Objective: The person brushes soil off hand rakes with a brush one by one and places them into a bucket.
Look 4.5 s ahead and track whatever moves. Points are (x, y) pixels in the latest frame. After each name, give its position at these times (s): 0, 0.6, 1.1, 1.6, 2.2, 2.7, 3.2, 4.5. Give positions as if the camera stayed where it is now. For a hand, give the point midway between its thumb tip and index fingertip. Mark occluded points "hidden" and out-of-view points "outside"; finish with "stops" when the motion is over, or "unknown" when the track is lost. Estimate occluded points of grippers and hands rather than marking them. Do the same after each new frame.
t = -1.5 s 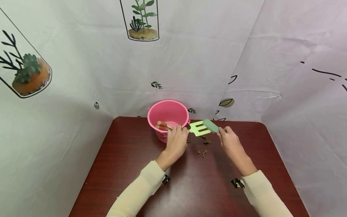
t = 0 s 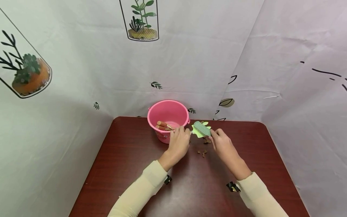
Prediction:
green scrub brush: (202, 128) (211, 127) (217, 128) (218, 124) (216, 128) (204, 129) (210, 127) (204, 128)
right hand: (209, 135) (217, 134) (223, 135) (224, 132) (222, 134) (212, 136) (216, 134) (210, 135)

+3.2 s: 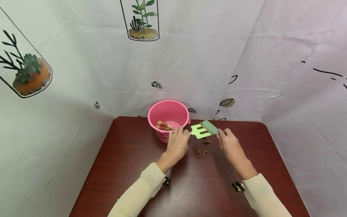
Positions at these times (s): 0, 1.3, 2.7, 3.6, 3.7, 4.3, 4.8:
light green hand rake: (197, 131) (198, 131) (168, 112) (172, 121) (173, 120) (172, 127) (172, 126)
green scrub brush: (210, 127) (205, 128) (227, 132) (227, 138) (227, 139) (227, 141) (227, 144)
left hand: (184, 139) (184, 139) (157, 123) (165, 123) stops
right hand: (217, 134) (211, 135) (233, 139) (233, 145) (233, 146) (233, 148) (233, 151)

